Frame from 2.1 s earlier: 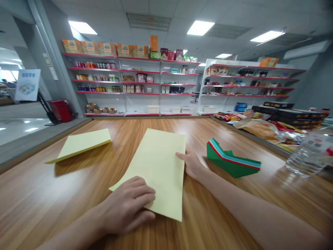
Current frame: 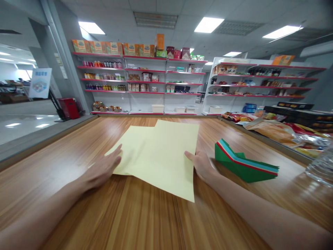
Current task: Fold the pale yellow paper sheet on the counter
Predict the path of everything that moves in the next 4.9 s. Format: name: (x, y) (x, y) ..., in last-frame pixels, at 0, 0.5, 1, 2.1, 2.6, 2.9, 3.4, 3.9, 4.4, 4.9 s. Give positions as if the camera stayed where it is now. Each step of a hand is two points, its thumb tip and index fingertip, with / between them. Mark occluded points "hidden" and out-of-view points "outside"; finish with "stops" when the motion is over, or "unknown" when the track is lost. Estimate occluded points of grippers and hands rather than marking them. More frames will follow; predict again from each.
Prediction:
pale yellow paper sheet: (168, 156) (167, 156) (164, 169) (182, 175) (188, 190) (160, 198) (175, 195) (170, 193) (167, 194) (166, 192)
stack of pale yellow paper: (131, 144) (85, 142) (72, 153) stops
left hand: (120, 159)/(122, 149) (90, 147)/(93, 138) (136, 184)/(149, 178) (143, 210)/(154, 173) (151, 220)/(167, 191) unknown
right hand: (184, 153)/(181, 148) (182, 155)/(179, 151) (190, 148)/(184, 143) unknown

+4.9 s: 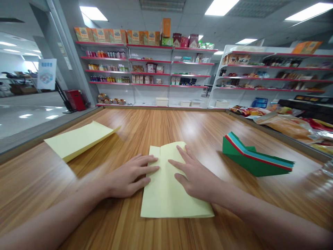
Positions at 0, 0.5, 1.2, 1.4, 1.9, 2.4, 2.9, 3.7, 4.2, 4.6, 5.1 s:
left hand: (149, 181)/(160, 167) (145, 179)/(155, 171) (143, 179)/(156, 175) (144, 184)/(158, 175) (145, 185)/(160, 175) (151, 189)/(165, 174) (151, 189)/(163, 172) (151, 187)/(160, 177) (150, 189)/(158, 178) (150, 190)/(159, 181) (149, 191)/(159, 181)
right hand: (177, 176)/(169, 161) (180, 177)/(169, 162) (177, 180)/(167, 163) (179, 178)/(169, 163) (174, 184)/(166, 164) (172, 185)/(165, 165) (176, 183)/(167, 162) (174, 184)/(167, 163) stops

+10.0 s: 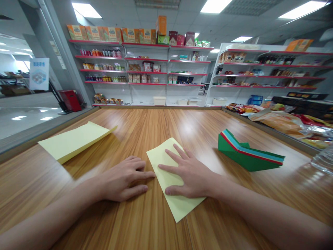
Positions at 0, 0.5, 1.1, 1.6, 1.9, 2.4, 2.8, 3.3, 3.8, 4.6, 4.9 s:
pale yellow paper sheet: (172, 176) (176, 171) (180, 166) (179, 168) (178, 170) (175, 188) (180, 189) (183, 195) stops
left hand: (146, 190)/(157, 179) (152, 193)/(164, 177) (157, 205)/(171, 183) (151, 187)/(162, 178) (152, 198)/(160, 196) (152, 186)/(158, 165) (153, 184)/(155, 168) (151, 182)/(158, 173) (149, 181)/(158, 176) (147, 180)/(156, 176) (147, 180)/(156, 176)

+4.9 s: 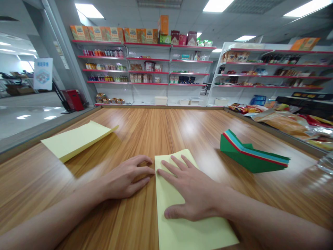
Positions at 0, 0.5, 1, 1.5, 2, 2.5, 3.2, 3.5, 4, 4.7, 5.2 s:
left hand: (148, 180)/(157, 176) (148, 180)/(158, 176) (148, 179)/(157, 176) (147, 180)/(157, 176) (148, 181)/(158, 177) (148, 191)/(157, 192) (147, 192)/(157, 194) stops

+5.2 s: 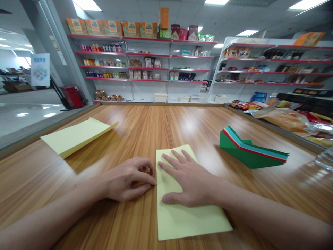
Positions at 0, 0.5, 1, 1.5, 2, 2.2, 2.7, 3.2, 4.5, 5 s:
left hand: (147, 188)/(158, 187) (149, 191)/(159, 189) (149, 191)/(160, 192) (147, 190)/(160, 196) (145, 192)/(161, 197) (145, 191)/(161, 197) (146, 192)/(160, 197) (145, 193)/(161, 197) (152, 178)/(161, 179) (157, 181)/(162, 178)

